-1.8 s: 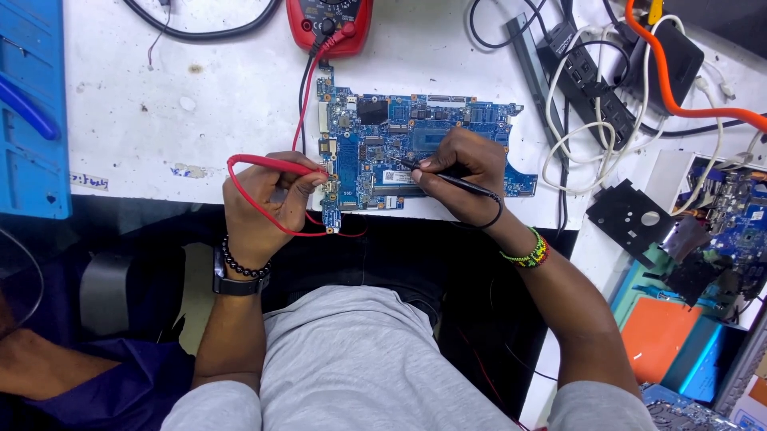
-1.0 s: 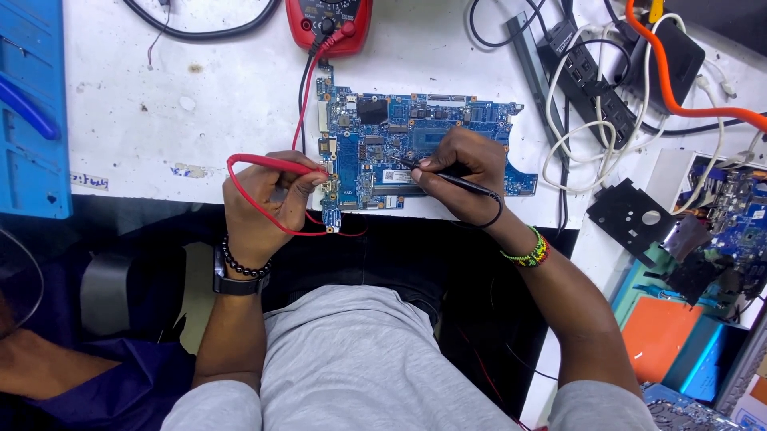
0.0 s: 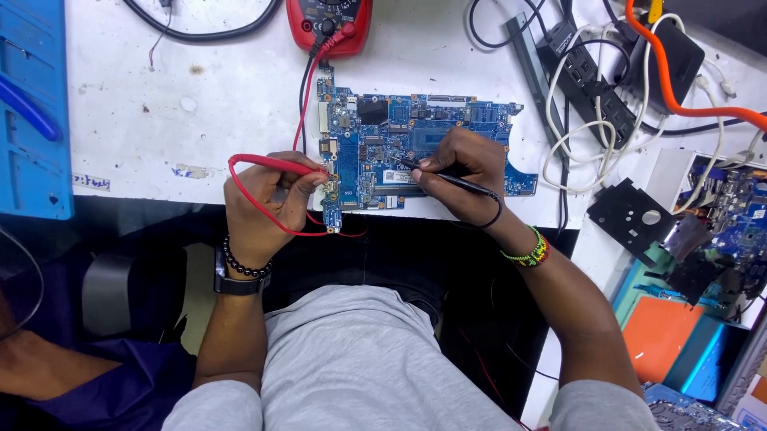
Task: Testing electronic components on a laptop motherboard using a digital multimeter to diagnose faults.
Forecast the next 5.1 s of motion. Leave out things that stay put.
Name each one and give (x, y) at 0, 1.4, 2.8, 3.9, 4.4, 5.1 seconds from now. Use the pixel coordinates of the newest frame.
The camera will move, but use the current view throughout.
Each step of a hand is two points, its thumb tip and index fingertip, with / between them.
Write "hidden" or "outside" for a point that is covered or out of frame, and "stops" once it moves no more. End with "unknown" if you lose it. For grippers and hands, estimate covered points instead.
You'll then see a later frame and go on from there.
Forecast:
black multimeter probe: (449, 177) (448, 177) (448, 177) (448, 175) (451, 179) (463, 184)
right hand: (414, 167)/(425, 170) (413, 167)/(422, 168) (413, 168)/(424, 171) (413, 166)/(424, 169) (416, 169)/(424, 172) (439, 170)/(447, 176)

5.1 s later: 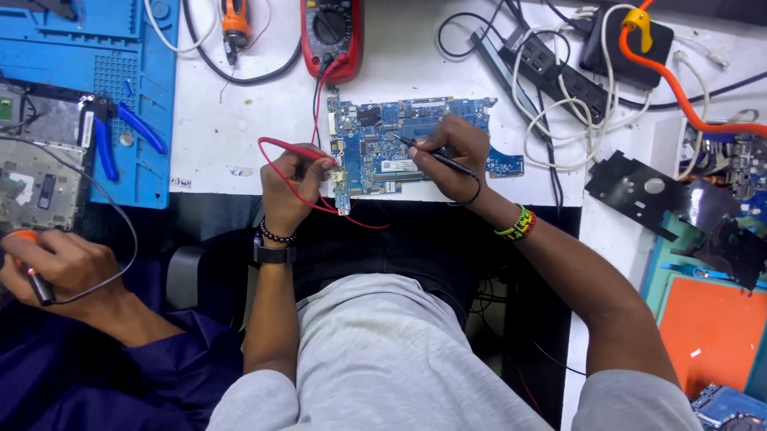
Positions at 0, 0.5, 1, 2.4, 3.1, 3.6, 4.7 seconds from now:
red multimeter probe: (303, 151) (300, 155) (295, 155) (388, 40) (387, 49) (394, 57) (312, 25)
black multimeter probe: (436, 156) (478, 104) (484, 93) (493, 92) stops
left hand: (333, 159)/(329, 158) (326, 157)/(329, 160) (322, 156)/(321, 155) (402, 63)/(393, 63) (401, 77)/(394, 70) (404, 88)/(394, 75) (326, 29)/(335, 27)
right hand: (414, 145)/(421, 150) (460, 98)/(468, 93) (472, 92)/(475, 91) (471, 91)/(473, 96) stops

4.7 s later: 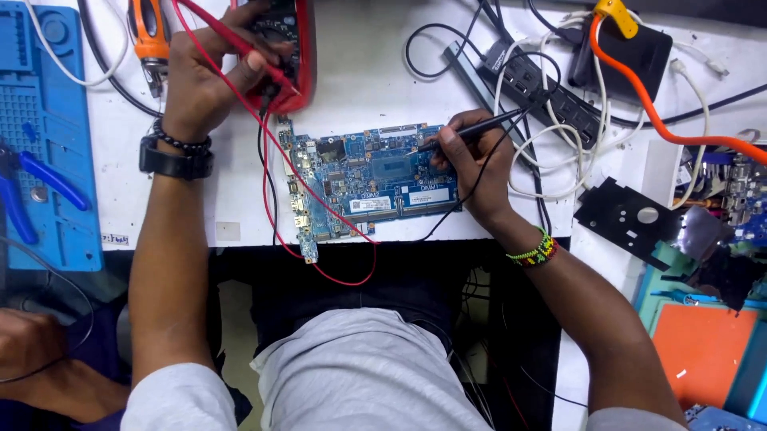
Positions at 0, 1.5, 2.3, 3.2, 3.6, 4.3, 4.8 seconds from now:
red multimeter probe: (252, 55) (362, 136) (329, 122) (326, 130) (325, 125) stops
red digital multimeter: (279, 46) (385, 73) (376, 80) stops
left hand: (268, 62)/(282, 51) (373, 149)/(372, 152) (343, 140)/(341, 138) (345, 141)/(347, 133) (344, 139)/(345, 128) stops
right hand: (445, 129)/(448, 128) (458, 122)/(461, 126) (462, 121)/(465, 125) (458, 124)/(461, 128) (457, 124)/(460, 127) (457, 124)/(460, 128) (437, 133)/(443, 132)

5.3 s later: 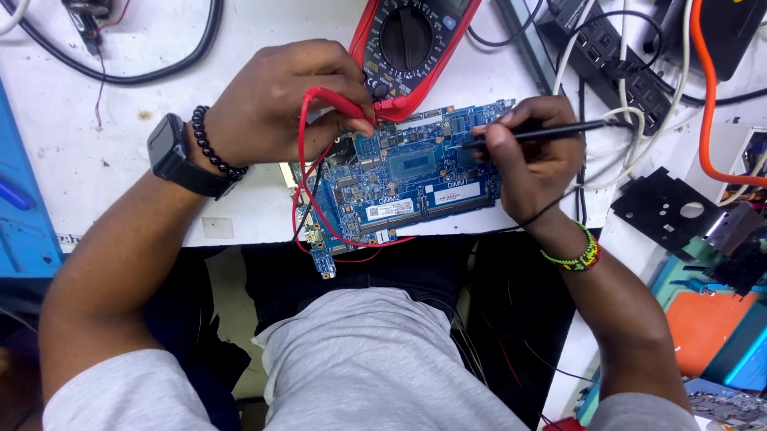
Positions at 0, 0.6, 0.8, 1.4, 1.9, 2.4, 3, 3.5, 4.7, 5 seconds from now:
black multimeter probe: (532, 134) (532, 117) (527, 119) stops
right hand: (495, 124)/(509, 122) (492, 110)/(507, 110) (488, 111)/(503, 112) (485, 111)/(498, 113) stops

